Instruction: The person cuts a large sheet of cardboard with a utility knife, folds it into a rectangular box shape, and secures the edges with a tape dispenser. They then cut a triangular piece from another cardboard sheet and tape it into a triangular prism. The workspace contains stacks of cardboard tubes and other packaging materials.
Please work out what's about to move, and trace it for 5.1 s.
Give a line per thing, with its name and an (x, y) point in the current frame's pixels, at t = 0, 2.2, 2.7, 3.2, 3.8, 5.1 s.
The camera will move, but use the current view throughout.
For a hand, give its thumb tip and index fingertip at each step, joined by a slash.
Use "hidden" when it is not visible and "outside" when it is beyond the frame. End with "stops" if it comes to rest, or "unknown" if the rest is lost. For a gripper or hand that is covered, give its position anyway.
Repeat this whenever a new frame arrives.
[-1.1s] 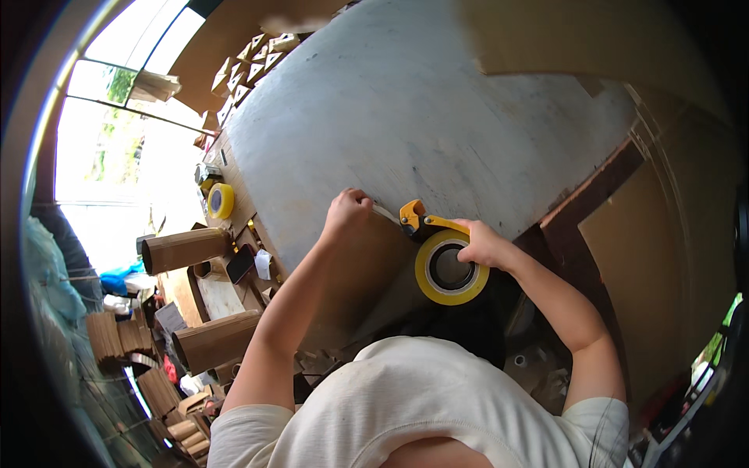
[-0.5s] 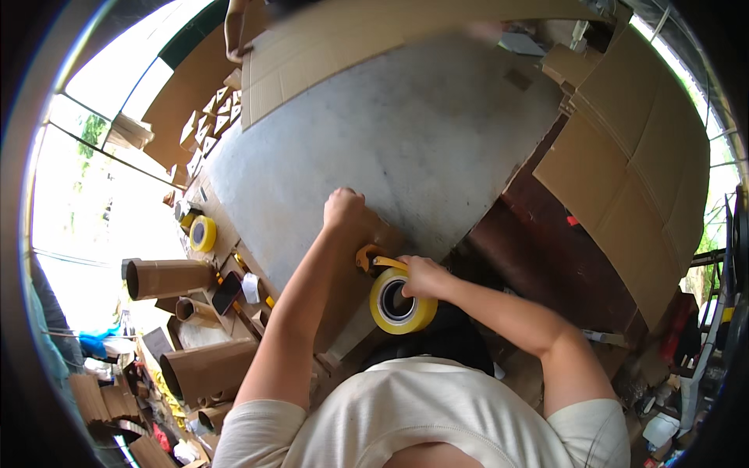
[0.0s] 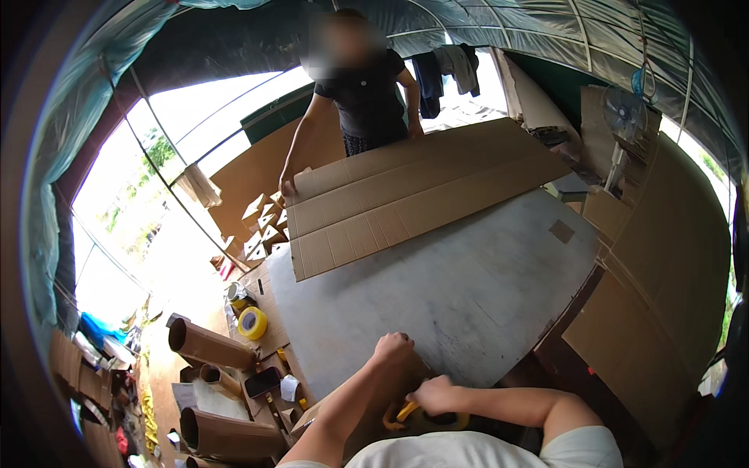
yellow tape dispenser with tape roll: (424, 415) (431, 345) (433, 346) (433, 347) (468, 380) (427, 441)
folded cardboard box: (380, 398) (376, 418) (370, 412) (367, 399) (393, 406) (383, 407)
left hand: (410, 339)/(406, 343) (377, 377)/(370, 393) (405, 376)/(380, 375) (428, 378)/(403, 348) (416, 370)/(420, 355) (422, 373)/(427, 358)
right hand: (429, 405)/(415, 400) (443, 340)/(411, 330) (445, 341)/(413, 331) (445, 342)/(419, 334) (481, 380)/(467, 366) (425, 429)/(424, 424)

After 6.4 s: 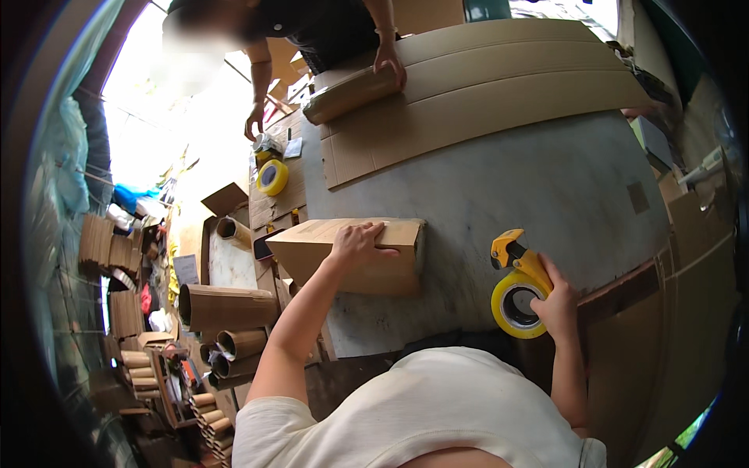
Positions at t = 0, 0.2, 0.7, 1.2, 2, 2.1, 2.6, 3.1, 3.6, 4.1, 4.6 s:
yellow tape dispenser with tape roll: (520, 289) (508, 265) (522, 214) (522, 214) (502, 224) (483, 225) (442, 233) (441, 237) (440, 234) (457, 260) (463, 274)
folded cardboard box: (351, 255) (350, 261) (358, 284) (382, 313) (387, 317) (387, 317) (387, 317) (387, 317) (387, 317) (383, 318) (378, 312)
left hand: (398, 253)/(380, 225) (400, 262)/(383, 226) (402, 266)/(385, 235) (408, 261)/(401, 251) (389, 251)/(391, 252) (399, 219)/(412, 234) (398, 228)/(407, 233) (396, 227)/(399, 234) (396, 223)/(397, 230) (385, 268)/(380, 277) (412, 273)/(393, 260)
right hand: (537, 298)/(542, 254) (525, 271)/(528, 231) (446, 273)/(452, 254) (417, 275)/(428, 290) (511, 230)/(513, 210) (497, 232)/(495, 202) (461, 244)/(453, 213) (464, 258)/(446, 216) (466, 245)/(444, 210) (476, 259)/(451, 242) (478, 274)/(457, 252)

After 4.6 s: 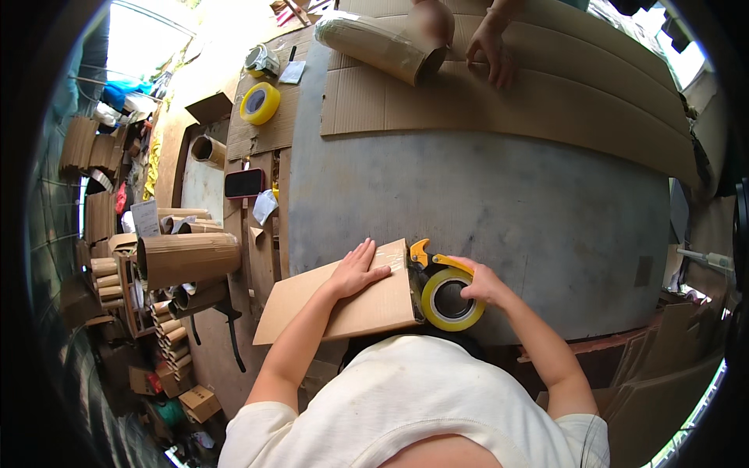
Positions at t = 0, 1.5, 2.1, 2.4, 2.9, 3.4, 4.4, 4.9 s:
yellow tape dispenser with tape roll: (447, 290) (424, 374) (367, 410) (368, 387) (386, 397) (476, 367) (457, 269) (454, 297)
folded cardboard box: (345, 297) (355, 324) (352, 329) (353, 328) (351, 318) (341, 239) (345, 271) (342, 271)
left hand: (393, 270)/(376, 240) (410, 301)/(434, 259) (415, 314)/(443, 269) (420, 317)/(445, 274) (414, 315)/(421, 275) (382, 211)/(378, 170) (401, 208)/(402, 217) (382, 252)/(376, 230)
right hand: (463, 292)/(449, 257) (433, 380)/(453, 352) (375, 417)/(405, 400) (379, 393)/(400, 370) (408, 396)/(411, 375) (483, 367)/(503, 333) (469, 278)/(470, 230) (467, 301)/(462, 259)

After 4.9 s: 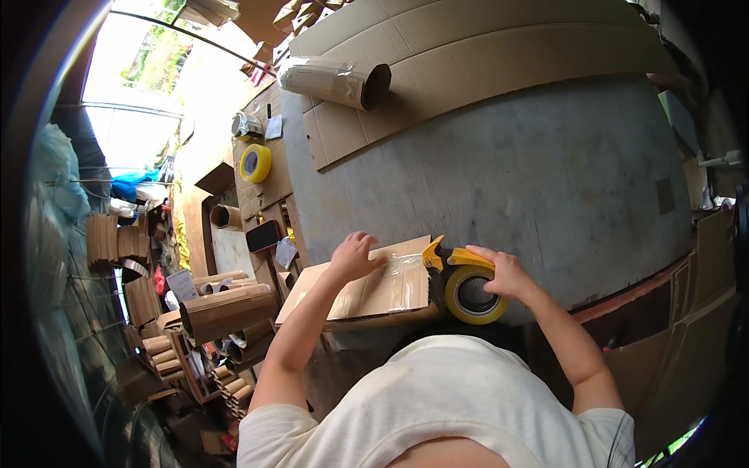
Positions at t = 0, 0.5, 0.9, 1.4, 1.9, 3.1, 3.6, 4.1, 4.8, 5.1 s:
yellow tape dispenser with tape roll: (468, 283) (463, 279) (476, 332) (428, 389) (412, 368) (505, 269) (537, 286) (502, 309) (512, 334) (506, 337)
folded cardboard box: (360, 288) (355, 315) (374, 332) (380, 339) (374, 333) (394, 320) (397, 307) (381, 325) (386, 314) (386, 314)
left hand: (394, 261)/(385, 243) (426, 310)/(420, 248) (421, 300)/(435, 278) (431, 292)/(440, 278) (436, 292)/(443, 281) (435, 296)/(428, 258) (379, 311)/(374, 280) (368, 318)/(364, 296) outside (425, 368)/(426, 351)
right hand: (487, 284)/(469, 246) (478, 284)/(465, 260) (487, 341)/(483, 314) (434, 404)/(457, 377) (418, 374)/(427, 355) (526, 285)/(537, 249) (549, 303)/(570, 265) (511, 338)/(542, 288) (512, 364)/(543, 330) (506, 370)/(537, 337)

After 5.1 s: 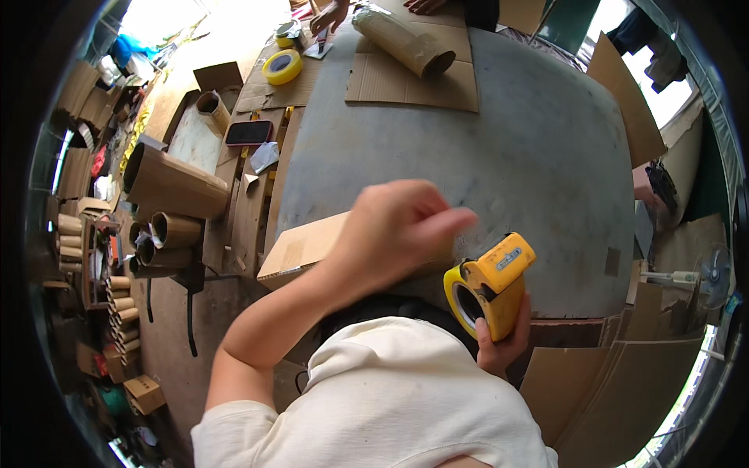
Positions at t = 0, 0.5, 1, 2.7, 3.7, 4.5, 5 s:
yellow tape dispenser with tape roll: (489, 288) (450, 293) (433, 300) (412, 213) (402, 223) (407, 225) (413, 252)
folded cardboard box: (339, 255) (339, 255) (339, 255) (353, 157) (345, 181) (341, 168) (354, 211)
left hand: (457, 256)/(449, 249) (418, 182)/(418, 192) (422, 205)/(410, 203) (407, 153)/(402, 120) (376, 115)/(370, 115) (360, 181)/(382, 134) (381, 181)/(374, 145)
right hand: (479, 326)/(521, 292) (447, 330)/(471, 303) (428, 335)/(441, 304) (408, 250)/(420, 215) (407, 268)/(417, 231) (407, 258)/(414, 221) (414, 287)/(418, 252)

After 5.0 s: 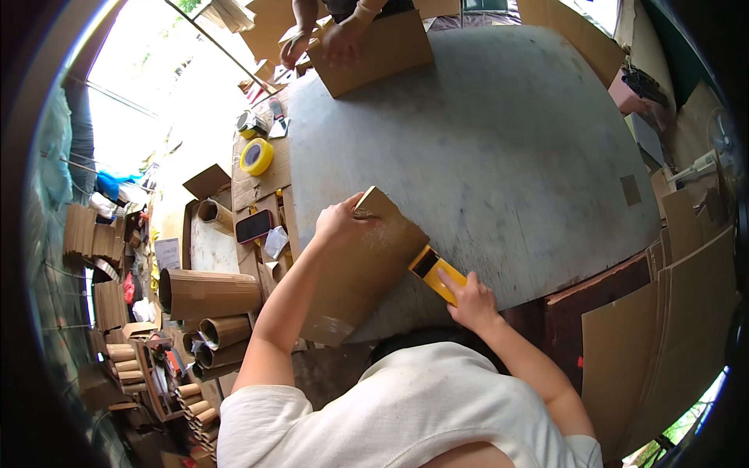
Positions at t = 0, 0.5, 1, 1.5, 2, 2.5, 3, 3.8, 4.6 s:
yellow tape dispenser with tape roll: (438, 274) (427, 264) (526, 205) stops
folded cardboard box: (359, 267) (359, 268) (353, 271) (344, 268) (374, 293) (414, 251) (433, 231) (393, 260) (411, 280)
large creased cardboard sheet: (650, 333) (650, 333) (650, 333) (650, 333) (650, 333) (650, 333) (650, 333) (650, 333) (651, 368)
left hand: (380, 225)/(362, 195) (388, 228)/(370, 194) (328, 263)/(312, 241) (309, 263)/(308, 260) (339, 309)/(345, 282) (453, 349)/(445, 328) (371, 205)/(367, 182) (331, 256)/(312, 235) (375, 274)/(363, 249)
right hand: (449, 306)/(439, 273) (434, 281)/(435, 265) (431, 246)/(441, 217) (415, 225)/(421, 230) (422, 213)/(427, 225) (361, 233)/(362, 185) (480, 251)/(504, 238) (590, 374)/(586, 359) (597, 365)/(608, 356)

